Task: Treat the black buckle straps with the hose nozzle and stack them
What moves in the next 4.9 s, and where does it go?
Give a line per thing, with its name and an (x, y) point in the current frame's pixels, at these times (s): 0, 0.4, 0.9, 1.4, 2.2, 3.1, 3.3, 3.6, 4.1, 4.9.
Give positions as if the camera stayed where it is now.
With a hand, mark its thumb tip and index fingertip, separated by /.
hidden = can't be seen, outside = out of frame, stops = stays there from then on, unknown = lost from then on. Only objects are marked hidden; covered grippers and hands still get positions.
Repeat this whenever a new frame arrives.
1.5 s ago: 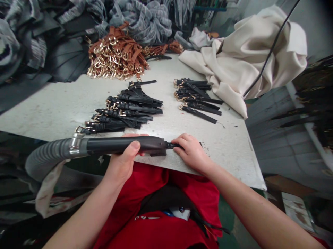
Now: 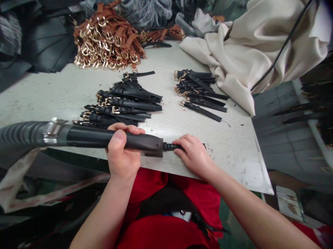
black nozzle on grey ribbed hose: (116, 140) (103, 136) (150, 140) (118, 140) (118, 134) (138, 145) (139, 146) (139, 147) (161, 140) (163, 147)
black strap with gold buckle: (178, 147) (179, 146) (182, 148) (179, 145) (179, 145) (186, 149) (185, 149) (183, 150) (188, 149) (189, 147)
left hand: (129, 127)/(128, 127) (125, 124)/(127, 123) (161, 134)/(156, 130) (140, 131)/(136, 128) (120, 120)/(121, 122) (149, 137)/(144, 136) (153, 136)/(149, 136) (157, 136)/(151, 135) (167, 134)/(161, 133) (172, 144)/(164, 139)
right hand: (176, 149)/(172, 146) (176, 148)/(172, 145) (180, 145)/(177, 146) (180, 143)/(177, 146) (180, 143)/(176, 145) (181, 154)/(176, 148) (184, 153)/(177, 145) (183, 150)/(180, 149) (187, 147)/(182, 144) (189, 145)/(183, 140)

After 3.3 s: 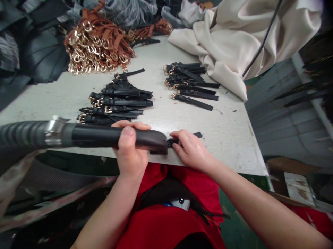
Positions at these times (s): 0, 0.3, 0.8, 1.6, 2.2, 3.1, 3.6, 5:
black nozzle on grey ribbed hose: (121, 138) (121, 139) (141, 130) (143, 137) (92, 144) (116, 132) (116, 139) (107, 142)
black strap with gold buckle: (177, 140) (176, 142) (181, 140) (181, 138) (175, 141) (179, 141) (178, 147) (181, 149)
left hand: (133, 127)/(131, 128) (138, 127)/(134, 127) (146, 123)/(142, 124) (151, 133)/(146, 130) (94, 133)/(97, 132) (123, 119)/(122, 121) (130, 128)/(128, 128) (121, 130)/(118, 130)
right hand: (175, 144)/(169, 137) (175, 142)/(172, 141) (179, 139)/(174, 136) (181, 137)/(175, 133) (178, 137)/(173, 135) (178, 142)/(176, 140) (177, 146)/(178, 147) (178, 151)/(177, 148)

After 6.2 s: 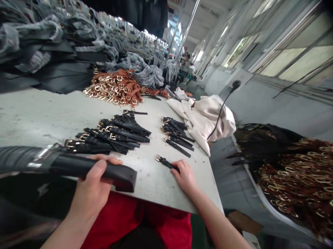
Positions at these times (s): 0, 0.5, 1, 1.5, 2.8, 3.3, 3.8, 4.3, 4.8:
black nozzle on grey ribbed hose: (96, 169) (66, 176) (58, 182) (100, 172) (91, 178) (100, 176) (144, 161) (154, 168) (157, 172)
black strap with gold buckle: (171, 165) (182, 147) stops
black strap with gold buckle: hidden (129, 140) (155, 166) (162, 172) (172, 179) (170, 178) (172, 180) (174, 183) (177, 184)
left hand: (110, 159)/(105, 160) (79, 164)/(76, 165) (75, 171)/(72, 171) (114, 163)/(110, 162) (106, 167)/(103, 167) (116, 166)/(113, 165) (156, 158)/(150, 157) (169, 168)/(162, 162) (173, 172)/(165, 166)
right hand: (173, 168)/(171, 165) (141, 143)/(141, 140) (162, 164)/(160, 168) (153, 172)/(152, 167) (162, 174)/(158, 171) (160, 179)/(158, 172) (162, 180)/(161, 175) (168, 182)/(165, 178) (171, 184)/(170, 180)

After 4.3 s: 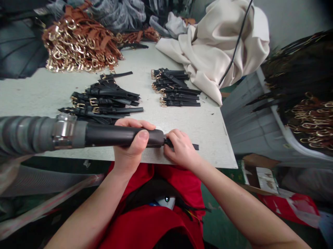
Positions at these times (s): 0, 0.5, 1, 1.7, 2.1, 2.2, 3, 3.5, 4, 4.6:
black nozzle on grey ribbed hose: (126, 136) (131, 140) (132, 139) (139, 130) (124, 130) (140, 129) (143, 132) (114, 135) (113, 133) (116, 134)
black strap with gold buckle: (174, 144) (177, 145) (178, 145) (180, 145) (173, 145) (175, 145) (176, 147) (172, 145) (167, 144) (162, 144)
left hand: (147, 132)/(139, 127) (154, 135)/(144, 130) (154, 134)/(145, 129) (158, 129)/(153, 125) (149, 126)/(144, 124) (150, 126)/(144, 124) (147, 130)/(143, 126) (128, 128)/(124, 126) (128, 126)/(124, 125) (130, 125)/(127, 125)
right hand: (166, 145)/(164, 141) (171, 146)/(169, 142) (176, 148)/(173, 143) (177, 147)/(174, 144) (176, 148)/(173, 147) (176, 147)/(173, 147) (175, 147)/(173, 148) (170, 148)/(169, 144) (167, 147)/(165, 146) (165, 144)/(167, 149)

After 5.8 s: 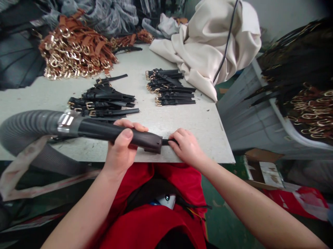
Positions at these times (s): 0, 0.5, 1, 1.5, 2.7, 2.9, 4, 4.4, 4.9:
black nozzle on grey ribbed hose: (121, 134) (75, 143) (125, 142) (117, 142) (116, 140) (137, 141) (97, 154) (66, 151) (107, 147)
black strap with gold buckle: (170, 142) (165, 145) (170, 149) (168, 150) (168, 149) (175, 146) (164, 148) stops
left hand: (138, 130)/(134, 128) (75, 129)/(80, 131) (123, 130)/(122, 131) (111, 133)/(112, 133) (146, 136)/(138, 133) (145, 136)/(138, 134) (111, 145)/(109, 143) (90, 139)/(88, 139) (120, 140)/(119, 138)
right hand: (170, 141)/(169, 142) (168, 145)/(169, 146) (167, 150)/(165, 150) (167, 150)/(165, 150) (173, 150)/(165, 137) (173, 149)/(166, 137) (170, 149)/(163, 148) stops

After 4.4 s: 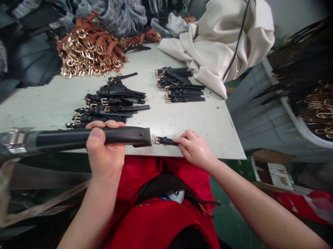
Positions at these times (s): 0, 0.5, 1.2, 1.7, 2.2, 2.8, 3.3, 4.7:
black nozzle on grey ribbed hose: (95, 138) (128, 137) (128, 140) (131, 136) (130, 138) (112, 136) (134, 127) (158, 121)
black strap with gold buckle: (174, 142) (175, 141) (176, 142) (176, 141) (176, 141) (175, 141) (177, 141) (184, 140)
left hand: (114, 128)/(111, 129) (140, 131)/(137, 129) (142, 133)/(138, 131) (139, 129)/(136, 129) (140, 134)/(136, 131) (124, 126)/(122, 126) (142, 119)/(138, 120) (166, 117)/(158, 115)
right hand: (181, 144)/(174, 143) (182, 144)/(175, 142) (182, 143)/(175, 141) (182, 143)/(175, 141) (182, 143)/(175, 141) (182, 143)/(175, 141) (182, 142)/(175, 141) (185, 141)/(179, 131)

